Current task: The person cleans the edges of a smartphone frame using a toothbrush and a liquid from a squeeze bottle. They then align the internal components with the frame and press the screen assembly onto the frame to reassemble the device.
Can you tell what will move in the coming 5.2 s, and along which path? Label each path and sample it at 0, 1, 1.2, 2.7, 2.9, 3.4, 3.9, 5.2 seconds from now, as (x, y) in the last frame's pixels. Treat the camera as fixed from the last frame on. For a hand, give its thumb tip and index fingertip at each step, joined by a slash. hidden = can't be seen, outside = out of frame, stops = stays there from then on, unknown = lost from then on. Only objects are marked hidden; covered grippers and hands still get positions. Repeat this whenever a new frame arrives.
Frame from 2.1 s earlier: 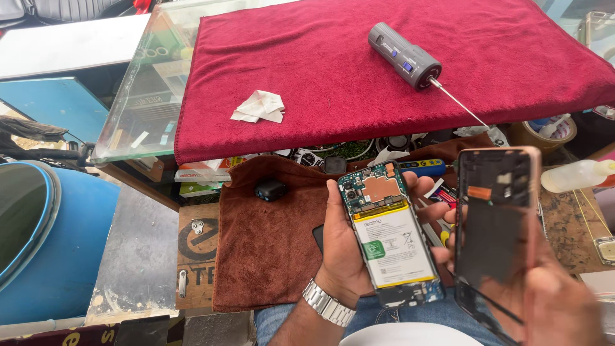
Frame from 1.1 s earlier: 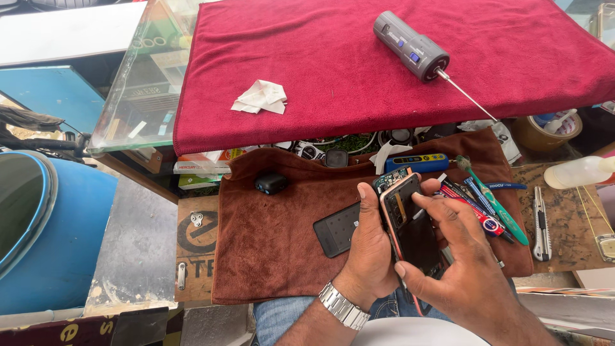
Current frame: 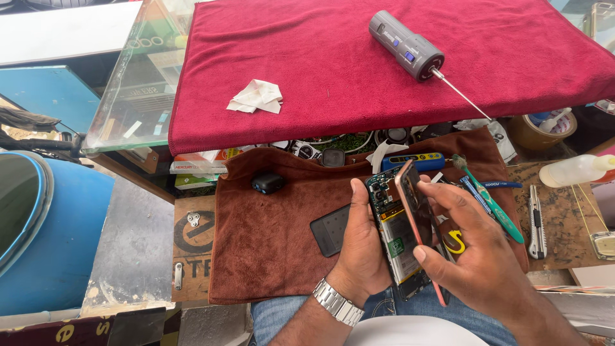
phone screen assembly with battery and circuit board: (395, 235) (399, 234) (396, 225) (398, 234) (375, 223) (372, 220) (383, 221) (442, 245)
pink-edged phone frame: (422, 231) (475, 217) (458, 234) (398, 237) (375, 225) (372, 220) (383, 221) (442, 240)
left hand: (350, 182)/(421, 179) (405, 207)/(411, 184) (429, 219)/(412, 178) (387, 194)/(381, 166) (345, 173)/(346, 162) (329, 175)/(344, 176) (338, 186)/(332, 172) (444, 254)/(449, 236)
right hand: (425, 254)/(431, 187) (509, 217)/(462, 182) (485, 241)/(448, 190) (390, 261)/(396, 207) (397, 283)/(399, 226) (411, 267)/(408, 240) (420, 251)/(422, 228) (479, 254)/(486, 233)

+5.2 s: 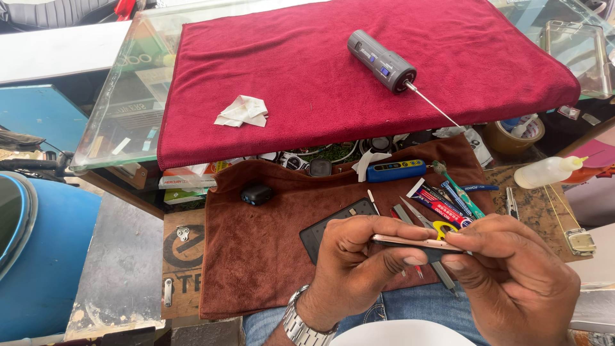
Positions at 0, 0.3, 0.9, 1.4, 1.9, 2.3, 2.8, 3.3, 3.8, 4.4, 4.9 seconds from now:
phone screen assembly with battery and circuit board: (419, 248) (426, 248) (439, 236) (438, 244) (432, 237) (423, 223) (417, 229) (413, 231) (412, 227) (425, 233) (429, 242)
pink-edged phone frame: (419, 243) (426, 243) (439, 235) (438, 241) (432, 235) (423, 219) (417, 228) (413, 227) (412, 219) (425, 230) (429, 235)
left hand: (420, 255)/(424, 239) (430, 253)/(430, 231) (416, 249)/(425, 221) (424, 254)/(414, 213) (414, 244)/(403, 229) (384, 233)/(379, 205) (400, 240)/(393, 219) (398, 241)/(392, 218) (374, 228)/(370, 207) (410, 247)/(411, 220) (418, 246)/(424, 219)
right hand: (454, 255)/(459, 235) (454, 251)/(466, 233) (450, 252)/(468, 207) (455, 252)/(464, 229) (450, 247)/(449, 222) (478, 231)/(488, 213) (440, 237)/(451, 214) (434, 237)/(447, 210) (454, 232)/(466, 210) (435, 252)/(440, 213) (443, 258)/(450, 221)

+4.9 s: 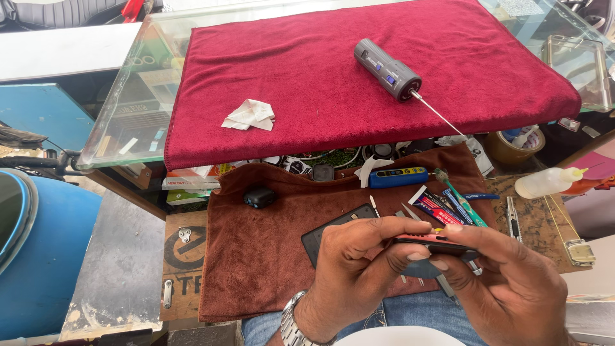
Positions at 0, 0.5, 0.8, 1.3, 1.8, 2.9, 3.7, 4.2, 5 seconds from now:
phone screen assembly with battery and circuit board: (434, 247) (433, 249) (448, 229) (416, 234) (425, 240) (429, 238) (364, 226) (390, 224) (394, 230)
pink-edged phone frame: (434, 240) (433, 240) (448, 222) (414, 232) (425, 231) (429, 223) (363, 224) (390, 224) (394, 230)
left hand: (425, 251)/(430, 224) (436, 249)/(436, 223) (415, 242)/(413, 217) (404, 243)/(405, 226) (400, 245)/(383, 224) (389, 239)/(373, 216) (326, 207)/(385, 176) (397, 216)/(362, 162) (378, 212)/(365, 185)
right hand: (447, 264)/(455, 227) (449, 259)/(461, 226) (478, 242)/(517, 208) (427, 242)/(430, 227) (467, 242)/(480, 223) (479, 231)/(484, 219) (406, 306)/(419, 242) (441, 228)/(389, 211) (430, 214)/(367, 229)

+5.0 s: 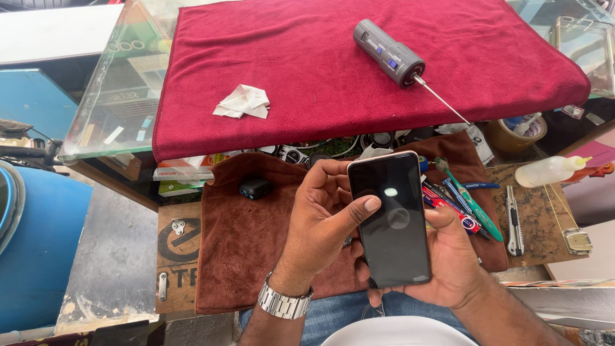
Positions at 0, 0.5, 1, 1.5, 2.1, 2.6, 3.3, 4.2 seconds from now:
phone screen assembly with battery and circuit board: (390, 219) (389, 219) (390, 221) (387, 223) (382, 224) (427, 214) (424, 225) (414, 227)
pink-edged phone frame: (390, 219) (389, 219) (390, 221) (387, 223) (382, 224) (427, 214) (424, 225) (414, 227)
left hand: (375, 200)/(361, 173) (386, 208)/(392, 185) (347, 185)/(369, 226) (340, 182)/(368, 221) (327, 182)/(377, 205) (351, 206)/(331, 181) (333, 200)/(333, 198) (335, 225)/(334, 217)
right hand: (428, 202)/(363, 218) (428, 206)/(365, 217) (429, 205)/(360, 220) (423, 208)/(359, 221) (415, 210)/(355, 217) (457, 209)/(396, 208) (449, 219)/(398, 222) (443, 224)/(389, 224)

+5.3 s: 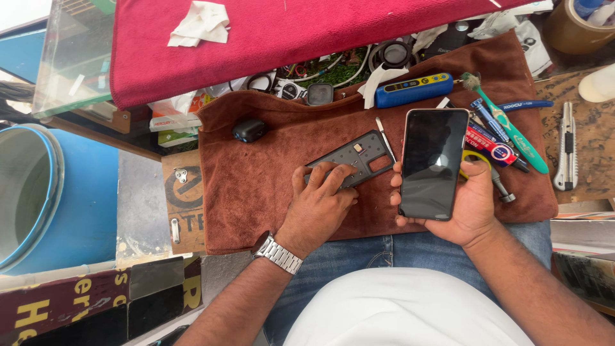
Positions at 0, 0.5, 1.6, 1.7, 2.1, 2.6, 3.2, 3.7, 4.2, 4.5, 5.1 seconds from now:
phone screen assembly with battery and circuit board: (432, 164) (430, 164) (428, 163) (429, 163) (428, 163) (426, 165) (426, 164) (428, 163) (511, 133) (502, 135) (408, 156)
pink-edged phone frame: (432, 164) (430, 164) (428, 163) (429, 163) (428, 163) (426, 165) (426, 164) (428, 163) (511, 133) (502, 135) (408, 156)
black phone back cover: (352, 162) (355, 161) (328, 158) (317, 157) (300, 154) (301, 153) (301, 153) (302, 153) (298, 159) stops
left hand: (351, 204)/(350, 201) (334, 179)/(341, 175) (325, 193)/(303, 138) (315, 191)/(290, 139) (304, 187)/(273, 141) (304, 186)/(273, 142) (305, 186)/(274, 143) (304, 184)/(275, 141) (394, 178)/(390, 157) (422, 161)/(424, 143) (365, 209)/(361, 176)
right hand: (467, 156)/(400, 163) (466, 156)/(400, 164) (464, 155)/(398, 163) (463, 156)/(397, 164) (464, 154)/(398, 161) (462, 157)/(396, 166) (460, 153)/(397, 164) (460, 152)/(400, 164) (554, 130)/(486, 135) (545, 128)/(473, 136) (442, 142)/(380, 158)

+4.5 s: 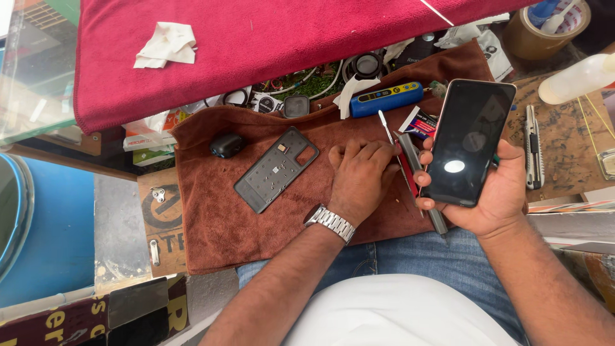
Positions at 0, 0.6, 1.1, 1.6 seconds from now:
phone screen assembly with battery and circuit board: (467, 142) (381, 165) (366, 151) (370, 148)
pink-edged phone frame: (467, 142) (381, 165) (366, 151) (370, 148)
left hand: (396, 168)/(397, 151) (344, 219)/(338, 186) (344, 214)/(336, 183) (348, 215)/(337, 180)
right hand: (505, 135)/(441, 144) (412, 151)/(354, 168) (391, 137)/(341, 151) (395, 136)/(344, 148)

